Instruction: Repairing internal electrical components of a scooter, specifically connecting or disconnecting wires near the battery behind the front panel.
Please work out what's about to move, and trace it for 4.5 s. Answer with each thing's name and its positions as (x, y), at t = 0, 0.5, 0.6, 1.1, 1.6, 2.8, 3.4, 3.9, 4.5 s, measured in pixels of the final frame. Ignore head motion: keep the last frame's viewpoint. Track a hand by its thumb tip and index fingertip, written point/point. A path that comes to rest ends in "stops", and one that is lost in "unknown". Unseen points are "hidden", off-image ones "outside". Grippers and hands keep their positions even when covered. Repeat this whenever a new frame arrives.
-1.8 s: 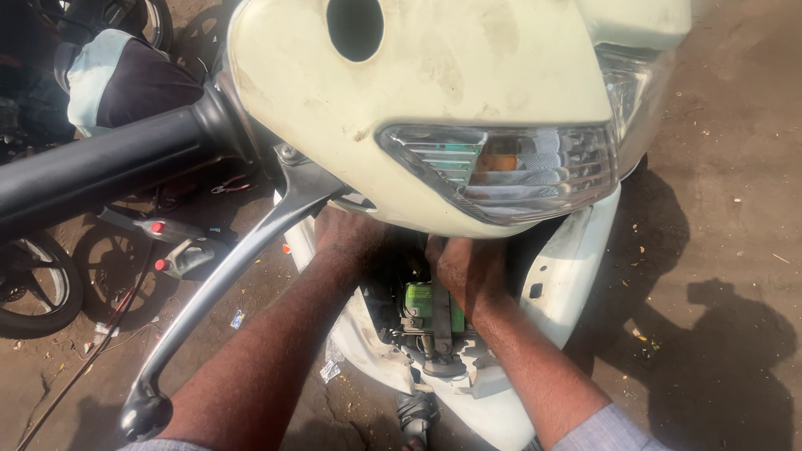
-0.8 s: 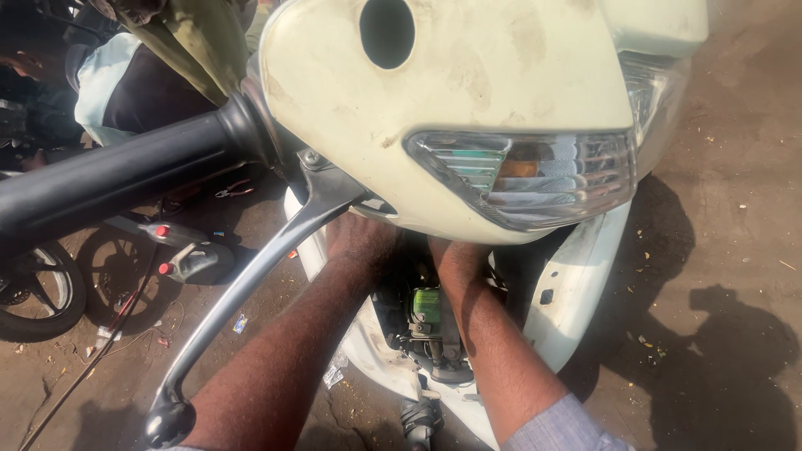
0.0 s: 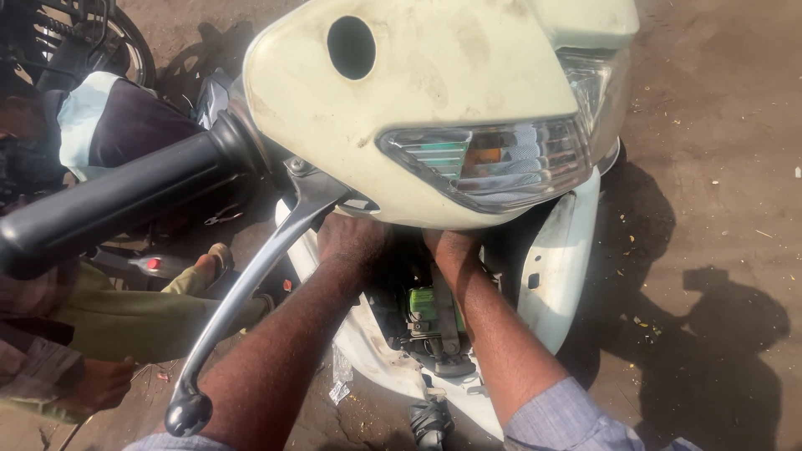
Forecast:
left hand: (384, 245)/(371, 231) (383, 243)/(377, 218) (381, 247)/(372, 223) (377, 249)/(366, 226) (365, 250)/(354, 234) (372, 242)/(359, 228) (378, 253)/(360, 235) (373, 245)/(359, 227) (367, 247)/(353, 230)
right hand: (444, 200)/(452, 192) (472, 251)/(478, 243) (481, 261)/(487, 253) (439, 226)/(446, 222) (437, 215)/(445, 214) (482, 227)/(489, 221) (415, 220)/(431, 201) (443, 241)/(448, 224) (452, 232)/(442, 223)

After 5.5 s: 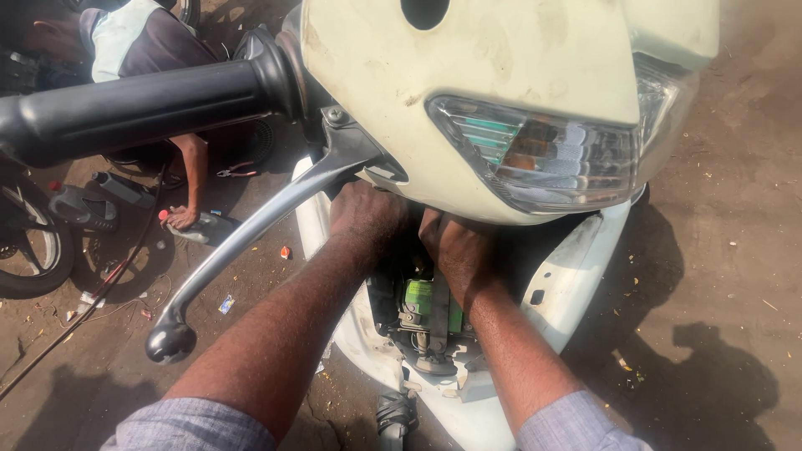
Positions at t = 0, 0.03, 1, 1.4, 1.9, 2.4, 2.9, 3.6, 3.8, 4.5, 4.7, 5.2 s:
left hand: (392, 234)/(373, 221) (392, 235)/(373, 220) (393, 231)/(378, 215) (393, 212)/(381, 208) (389, 245)/(397, 205) (404, 175)/(415, 174) (402, 169)/(409, 167) (404, 178)/(409, 163) (407, 182)/(407, 163) (412, 180)/(414, 162) (406, 179)/(405, 164) (412, 188)/(411, 171)
right hand: (443, 197)/(458, 184) (440, 196)/(457, 183) (458, 203)/(470, 189) (477, 218)/(488, 210) (470, 205)/(488, 190) (469, 213)/(472, 188) (466, 225)/(465, 201) (448, 203)/(460, 189) (472, 209)/(474, 191) (477, 217)/(481, 217) (469, 223)/(476, 207) (471, 216)/(476, 198)

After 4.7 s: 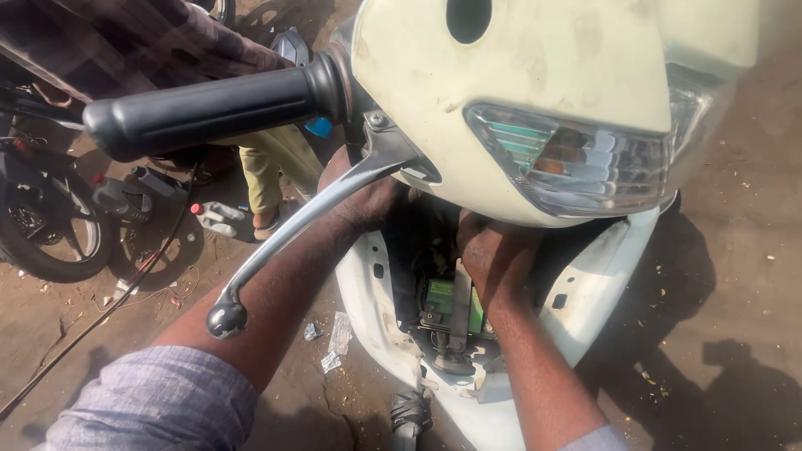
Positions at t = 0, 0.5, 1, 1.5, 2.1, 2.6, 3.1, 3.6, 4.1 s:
left hand: (426, 173)/(426, 158) (432, 182)/(432, 165) (420, 184)/(428, 166) (428, 176)/(440, 160) (431, 173)/(446, 158) (441, 180)/(449, 167) (424, 183)/(432, 163) (423, 183)/(426, 166) (423, 186)/(419, 177)
right hand: (489, 220)/(497, 204) (491, 213)/(497, 195) (484, 227)/(497, 214) (480, 215)/(488, 205) (482, 235)/(495, 228) (476, 212)/(479, 185) (477, 221)/(486, 205) (484, 219)/(484, 190) (473, 224)/(478, 212)

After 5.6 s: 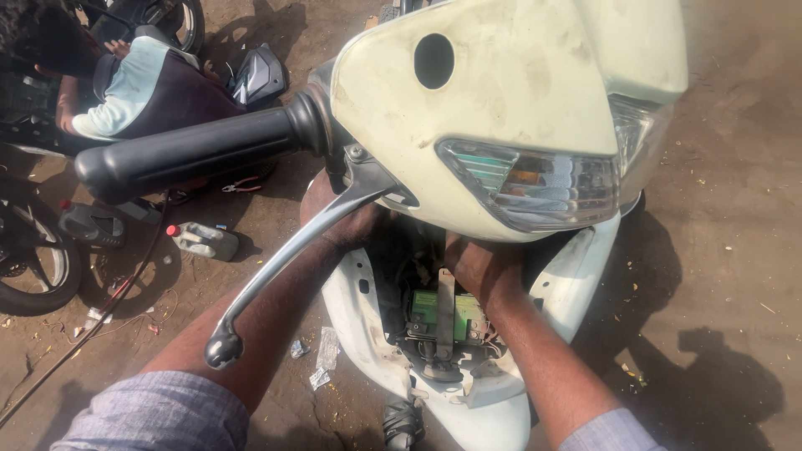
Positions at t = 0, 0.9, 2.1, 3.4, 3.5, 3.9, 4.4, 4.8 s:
right hand: (462, 225)/(469, 200) (458, 214)/(465, 194) (467, 238)/(466, 212) (463, 234)/(479, 214) (464, 239)/(478, 226) (463, 238)/(476, 255) (469, 224)/(474, 204) (466, 234)/(464, 209)

